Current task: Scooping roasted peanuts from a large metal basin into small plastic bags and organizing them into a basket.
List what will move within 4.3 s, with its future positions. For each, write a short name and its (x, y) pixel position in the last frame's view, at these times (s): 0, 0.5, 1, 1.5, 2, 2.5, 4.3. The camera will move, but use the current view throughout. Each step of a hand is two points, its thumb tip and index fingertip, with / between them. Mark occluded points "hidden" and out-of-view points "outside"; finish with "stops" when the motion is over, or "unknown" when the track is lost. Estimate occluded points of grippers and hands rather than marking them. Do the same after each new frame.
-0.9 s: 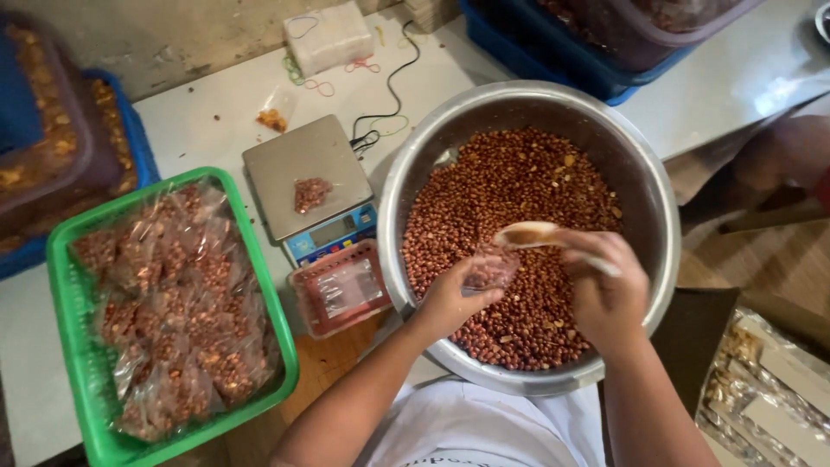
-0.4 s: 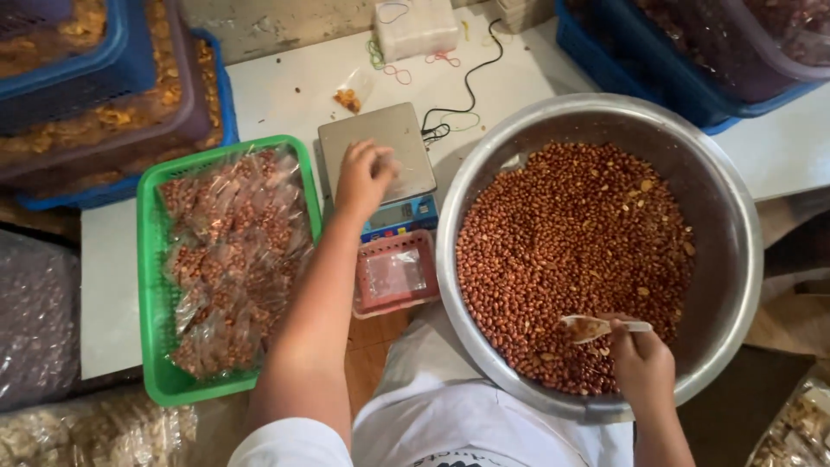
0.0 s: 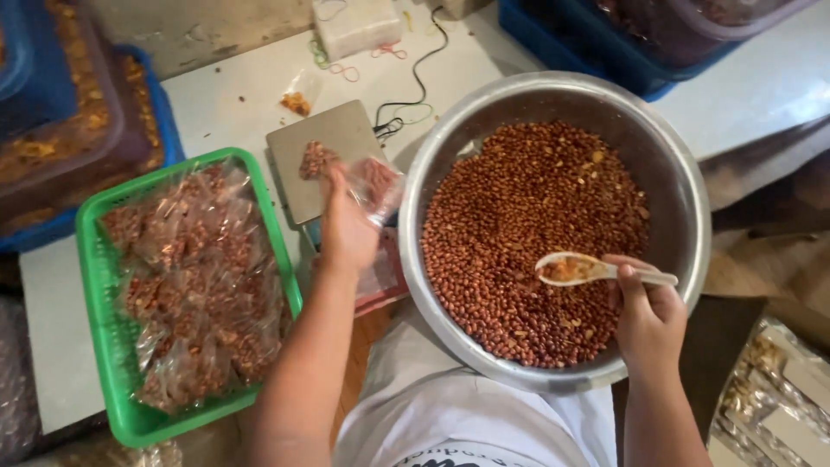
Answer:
white plastic spoon: (594, 270) (595, 261) (591, 255) (621, 265) (628, 276) (637, 287) (614, 251)
small clear bag of peanuts: (375, 185) (512, 295) (506, 287) (404, 229) (316, 179) (316, 179) hidden
small clear bag of peanuts: (315, 161) (315, 161) (315, 161) (315, 161) (449, 221) (492, 279) (312, 150)
left hand: (353, 175)/(357, 173) (519, 322)/(525, 268) (519, 315)/(517, 261) (363, 193)/(359, 180) (437, 229)/(425, 196) (485, 259)/(496, 253) (178, 239)/(143, 224)
right hand: (625, 266)/(606, 264) (627, 256)/(605, 252) (623, 247)/(605, 244) (652, 256)/(640, 252) (664, 268)/(650, 263) (671, 284)/(655, 276) (650, 212)/(647, 211)

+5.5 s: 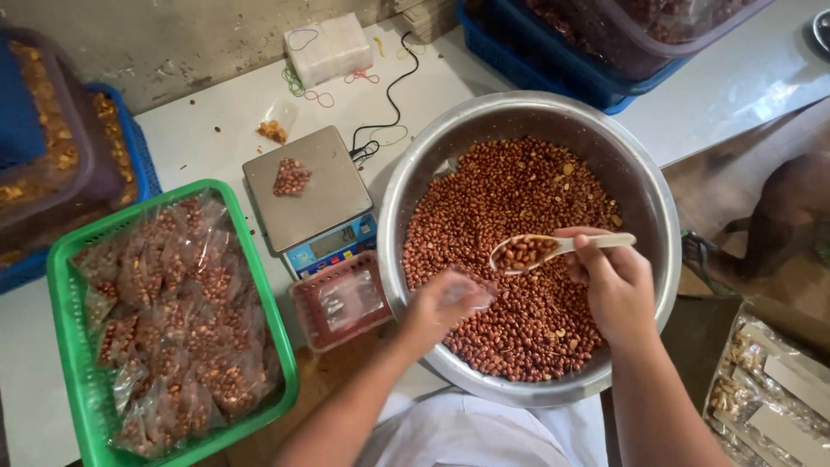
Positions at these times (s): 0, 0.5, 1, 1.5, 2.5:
white plastic spoon: (551, 248) (545, 232) (543, 265) (564, 273) (566, 295)
small clear bag of peanuts: (290, 176) (290, 176) (370, 221) (462, 273) (453, 270)
small clear bag of peanuts: (467, 293) (463, 278) (363, 238) (286, 206) (286, 206)
left hand: (477, 297)/(473, 286) (469, 275)/(471, 247) (327, 191)/(295, 158) (452, 258)/(455, 236) (443, 242)/(450, 238)
right hand: (574, 244)/(558, 244) (574, 248)/(552, 235) (567, 267)/(556, 257) (590, 275)/(578, 268) (585, 296)/(574, 287)

